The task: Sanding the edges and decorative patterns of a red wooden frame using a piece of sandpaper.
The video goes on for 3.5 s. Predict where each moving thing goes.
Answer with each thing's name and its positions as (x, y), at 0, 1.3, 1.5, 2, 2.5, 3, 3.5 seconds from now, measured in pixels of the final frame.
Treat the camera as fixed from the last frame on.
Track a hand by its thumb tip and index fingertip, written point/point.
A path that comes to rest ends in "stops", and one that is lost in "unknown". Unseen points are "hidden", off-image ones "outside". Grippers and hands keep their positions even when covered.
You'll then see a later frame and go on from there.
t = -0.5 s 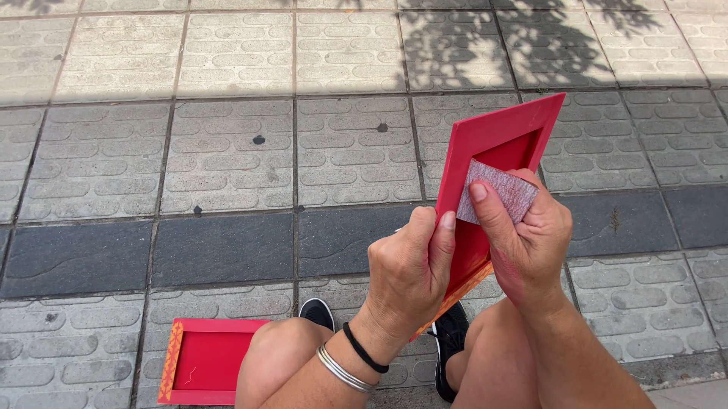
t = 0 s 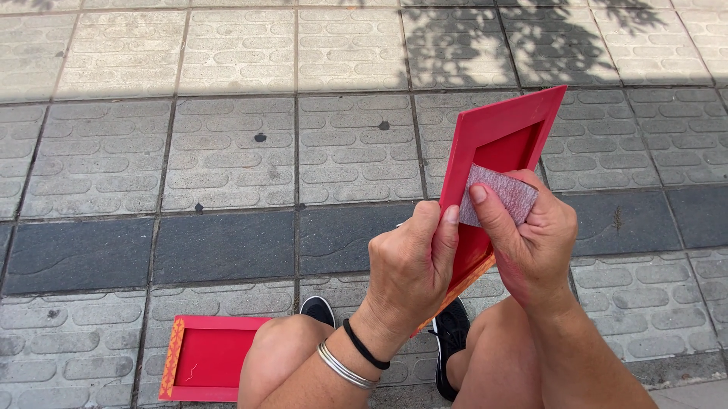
red wooden frame with orange pattern: (486, 204) (401, 146) (398, 141) (419, 151) (468, 184) (491, 227) (491, 208)
piece of sandpaper: (502, 198) (423, 241) (421, 247) (431, 240) (468, 216) (509, 194) (488, 201)
left hand: (457, 210)/(451, 227) (337, 153)/(350, 172) (335, 149)/(338, 161) (353, 160)/(359, 174) (422, 193)/(417, 201) (455, 219)/(453, 225) (445, 203)/(441, 209)
right hand: (474, 190)/(474, 196) (400, 243)/(403, 251) (403, 250)/(406, 249) (410, 238)/(414, 236) (446, 210)/(449, 210) (491, 186)/(494, 182) (467, 195)/(468, 194)

